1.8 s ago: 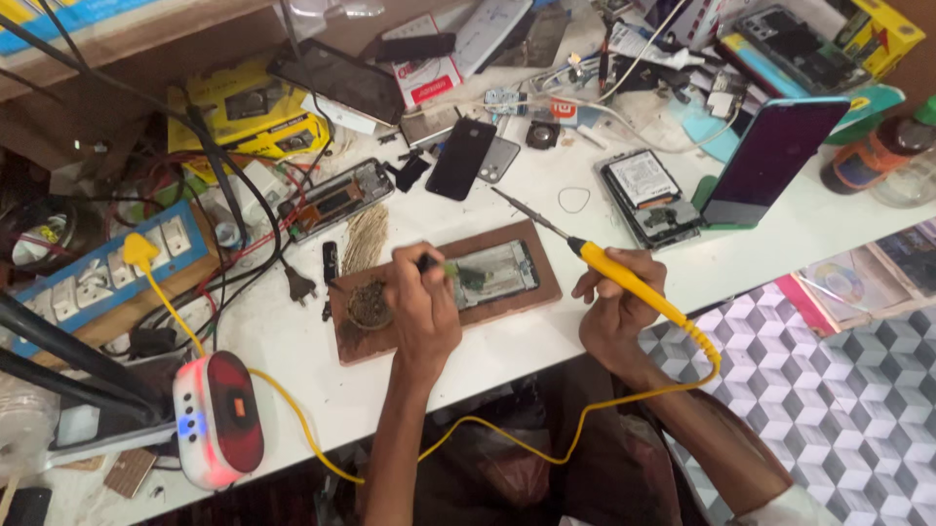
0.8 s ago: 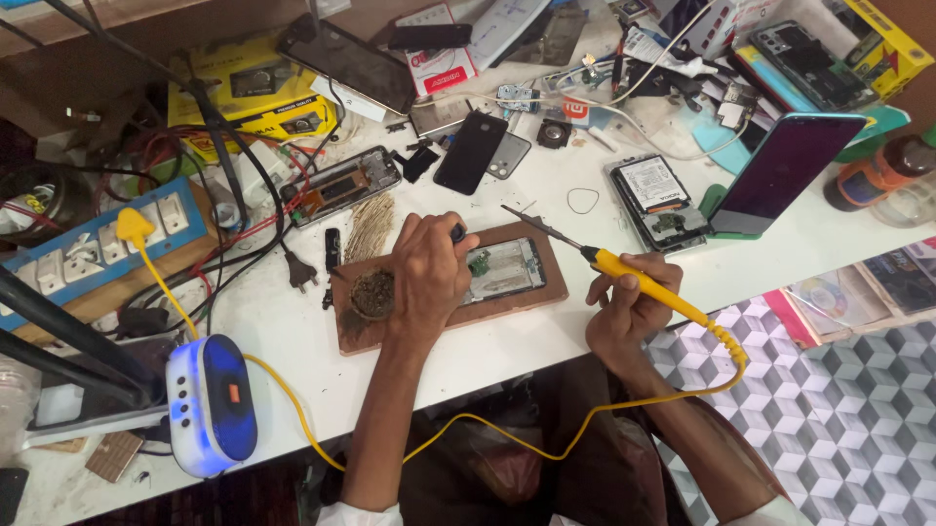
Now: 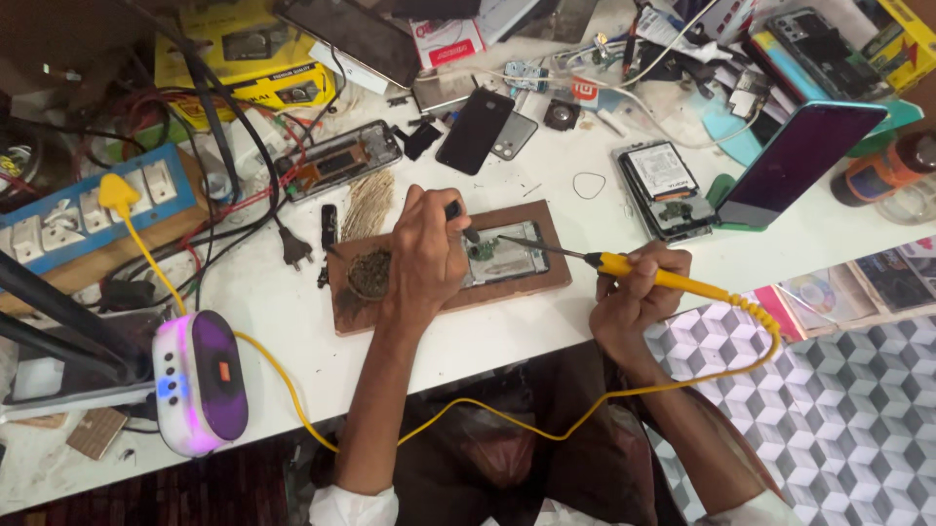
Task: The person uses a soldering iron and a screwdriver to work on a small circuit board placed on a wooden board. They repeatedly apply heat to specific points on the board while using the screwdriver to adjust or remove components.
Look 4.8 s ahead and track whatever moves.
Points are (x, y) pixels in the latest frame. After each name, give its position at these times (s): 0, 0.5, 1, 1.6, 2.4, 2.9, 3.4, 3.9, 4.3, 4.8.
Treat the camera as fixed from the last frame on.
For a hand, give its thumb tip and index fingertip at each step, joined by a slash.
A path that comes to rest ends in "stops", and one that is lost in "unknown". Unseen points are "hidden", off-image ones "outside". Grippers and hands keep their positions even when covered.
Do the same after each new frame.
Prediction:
yellow soldering iron: (626, 267) (613, 269) (611, 272) (598, 266) (539, 187) (554, 180) (535, 188) (562, 207) (580, 225) (569, 233)
green and black screwdriver: (456, 215) (477, 211) (470, 216) (474, 218) (326, 346) (334, 330) stops
left hand: (466, 208)/(459, 208) (485, 206)/(483, 202) (475, 206)/(475, 207) (461, 228)/(474, 208) (350, 368)/(351, 350) (417, 326)/(406, 291) (556, 190)/(564, 163) (571, 198)/(574, 182) (589, 223)/(597, 209) (574, 218)/(586, 201)
right hand: (650, 266)/(645, 264) (631, 262)/(627, 260) (633, 264)/(629, 264) (606, 249)/(609, 254) (512, 193)/(523, 199) (522, 202)/(534, 184) (504, 211)/(517, 192) (899, 406)/(830, 275) (858, 345)/(852, 242) (809, 241)/(898, 206)

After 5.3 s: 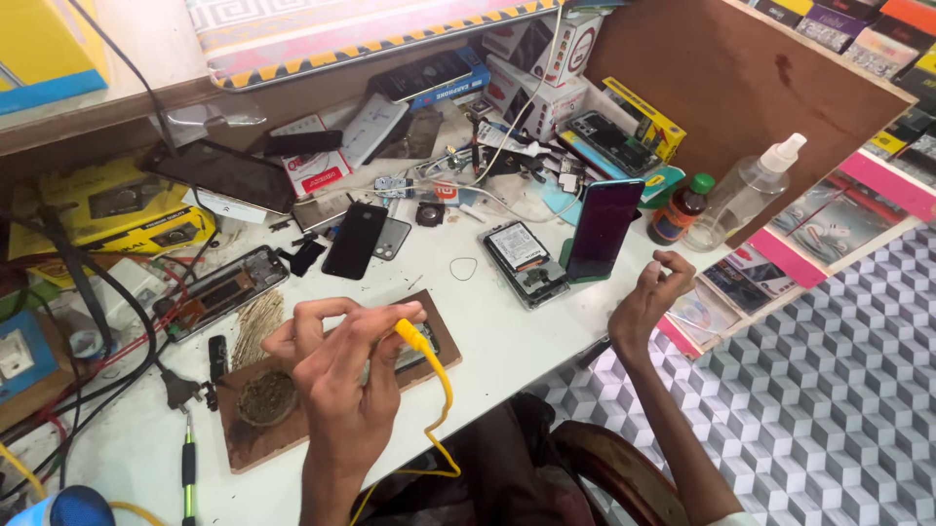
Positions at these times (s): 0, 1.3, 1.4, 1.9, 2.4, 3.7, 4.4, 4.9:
yellow soldering iron: (405, 330) (492, 383) (559, 333) (515, 302) (515, 306) (506, 341) (511, 334) (517, 334)
green and black screwdriver: (189, 470) (189, 470) (189, 470) (189, 470) (189, 470) (177, 476) (219, 523) (321, 386)
left hand: (407, 327)/(414, 307) (513, 459)/(519, 471) (486, 464)/(490, 454) (399, 408)/(341, 330) (402, 419)/(360, 340) (196, 522)/outside outside (316, 384)/(324, 376)
right hand: (653, 264)/(656, 257) (539, 370)/(526, 360) (588, 332)/(571, 328) (543, 296)/(529, 296) (542, 307)/(529, 300) (529, 325)/(522, 330) (533, 319)/(525, 323) (541, 320)/(532, 324)

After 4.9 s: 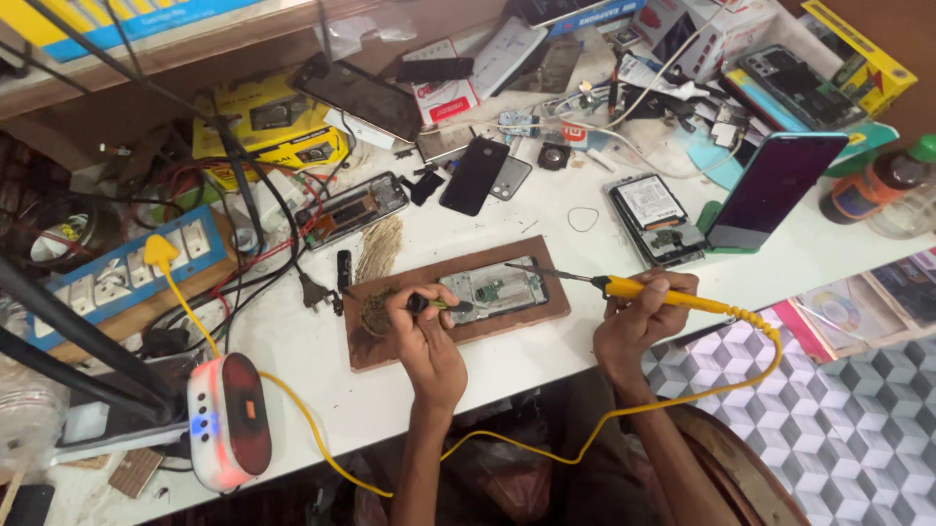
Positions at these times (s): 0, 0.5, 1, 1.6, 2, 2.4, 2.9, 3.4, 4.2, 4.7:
yellow soldering iron: (632, 289) (628, 289) (626, 289) (624, 287) (636, 287) (637, 283) (638, 285) (633, 284) (620, 286) (610, 279)
green and black screwdriver: (433, 304) (445, 280) (454, 262) (444, 260) (464, 253) (454, 270) (447, 270) (449, 268) (450, 271) (440, 280)
left hand: (427, 302)/(434, 296) (448, 279)/(455, 270) (456, 254)/(464, 251) (447, 252)/(458, 242) (463, 254)/(475, 240) (456, 265)/(466, 254) (452, 261)/(462, 254) (452, 262)/(459, 254) (452, 266)/(464, 252) (442, 293)/(456, 244)
right hand: (664, 280)/(651, 282) (661, 280)/(650, 280) (657, 277)/(647, 278) (656, 272)/(644, 275) (667, 275)/(652, 277) (672, 278)/(657, 276) (678, 282)/(661, 277) (670, 285)/(656, 278) (654, 276)/(643, 276) (639, 262)/(630, 263)

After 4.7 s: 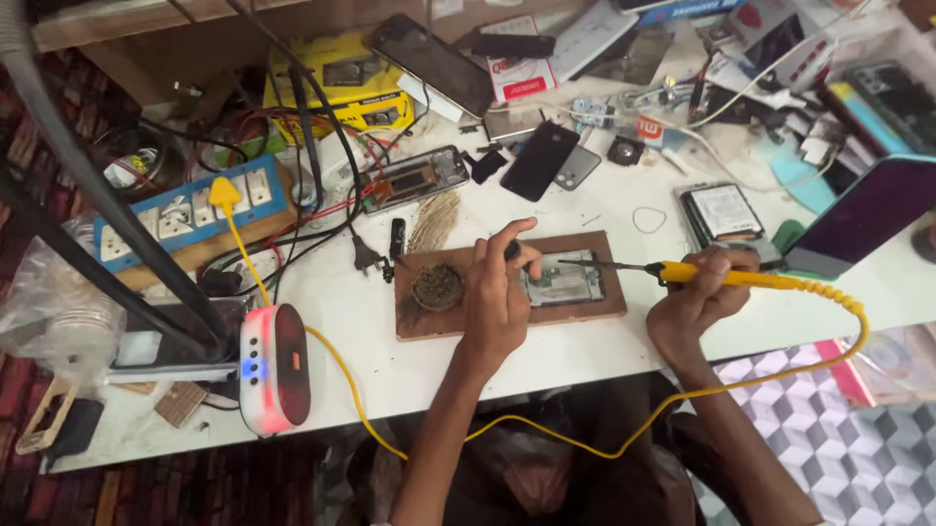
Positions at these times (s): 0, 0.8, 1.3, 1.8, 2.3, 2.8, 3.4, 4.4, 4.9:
yellow soldering iron: (686, 273) (674, 271) (665, 273) (654, 247) (602, 204) (616, 207) (587, 181) (505, 209) (685, 185)
green and black screwdriver: (516, 254) (516, 254) (510, 263) (515, 257) (512, 255) (509, 256) (511, 262) (533, 276) (525, 282)
left hand: (510, 268)/(533, 219) (510, 256)/(531, 216) (506, 255)/(523, 235) (509, 262)/(527, 237) (507, 263)/(524, 246) (506, 261)/(521, 245) (509, 269)/(521, 255) (529, 277)/(537, 270) (516, 287)/(533, 273)
right hand: (725, 259)/(710, 258) (702, 250)/(688, 250) (696, 248)/(680, 252) (671, 223)/(664, 235) (578, 203)/(584, 211) (606, 195)/(613, 200) (602, 171)/(586, 170) (516, 208)/(501, 207) (727, 177)/(679, 173)

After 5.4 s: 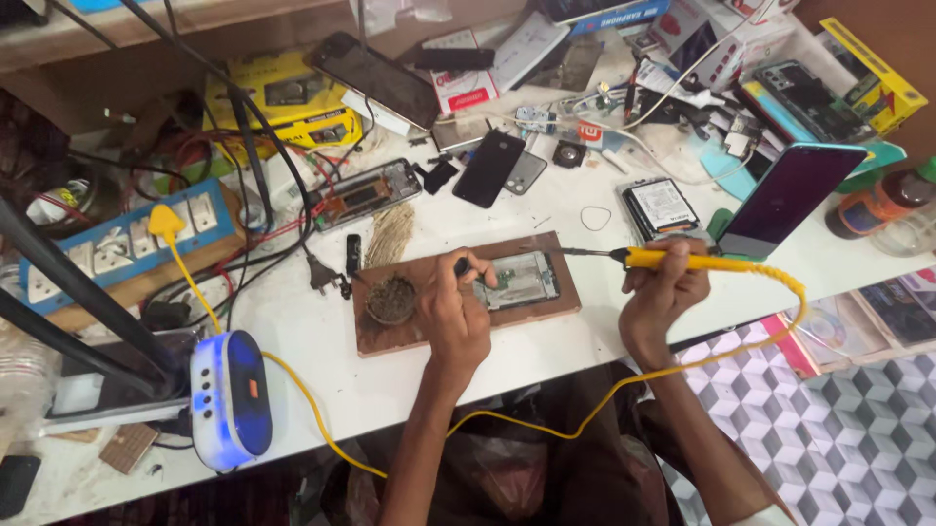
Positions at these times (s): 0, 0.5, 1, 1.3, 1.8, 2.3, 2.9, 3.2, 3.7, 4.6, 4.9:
yellow soldering iron: (649, 259) (629, 260) (626, 265) (623, 266) (625, 264) (617, 257) (585, 240) (563, 224) (549, 214) (555, 214) (544, 209)
green and black screwdriver: (468, 269) (469, 279) (470, 279) (467, 276) (469, 275) (470, 277) (473, 280) (475, 277) (476, 297) (341, 333) (330, 356)
left hand: (463, 281)/(475, 259) (466, 291)/(475, 266) (468, 290)/(479, 269) (464, 289)/(473, 268) (464, 287)/(474, 265) (467, 277)/(476, 264) (470, 279)/(481, 268) (469, 282)/(481, 267) (466, 299)/(478, 287) (337, 374)/(344, 338) (536, 239)/(511, 196)
right hand: (684, 245)/(656, 249) (653, 241)/(630, 254) (650, 247)/(625, 260) (648, 246)/(624, 261) (652, 244)/(628, 261) (638, 230)/(618, 250) (592, 212)/(584, 235) (557, 204)/(567, 232) (532, 197)/(542, 227) (535, 200)/(551, 233) (524, 212)/(541, 227)

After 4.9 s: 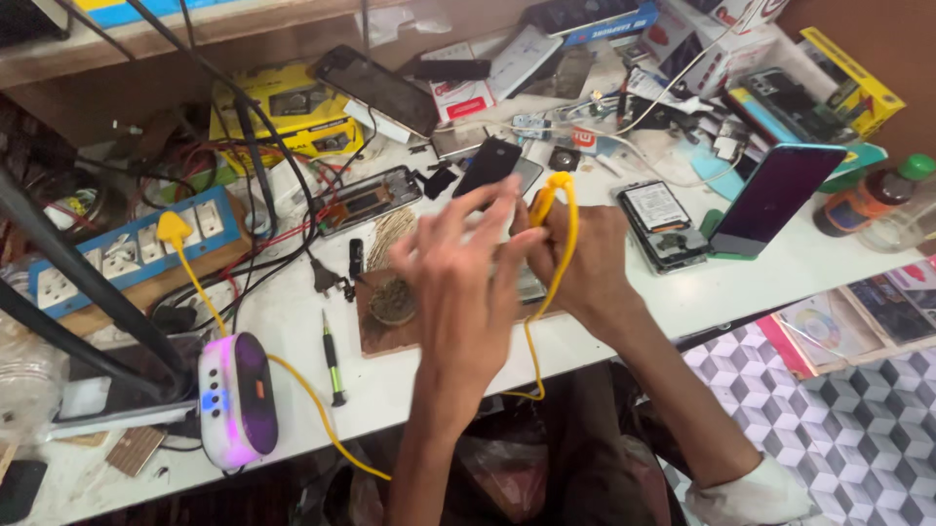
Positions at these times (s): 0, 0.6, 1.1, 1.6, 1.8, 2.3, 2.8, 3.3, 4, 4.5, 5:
yellow soldering iron: (540, 212) (539, 196) (507, 188) (510, 189) (516, 196) (517, 195) (539, 234) (609, 319) (657, 278) stops
green and black screwdriver: (331, 358) (331, 358) (331, 358) (331, 358) (331, 358) (331, 358) (331, 358) (331, 358) (339, 353) (457, 349) (494, 315)
left hand: (532, 239)/(507, 197) (537, 199)/(529, 182) (512, 194)/(510, 180) (512, 196)/(505, 180) (518, 203)/(511, 183) (518, 205)/(512, 183) (531, 234)/(529, 212) (646, 378)/(655, 345) (339, 389)/(324, 397) (448, 382)/(441, 376) (519, 342)/(505, 346)
right hand: (520, 214)/(537, 229) (723, 269)/(762, 229) (773, 285)/(819, 236) (738, 274)/(805, 231) (756, 266)/(827, 242) (702, 434)/(698, 412) (640, 320)/(665, 265) (623, 333)/(628, 316) (685, 267)/(660, 274) (685, 270)/(659, 276) (690, 275)/(664, 281)

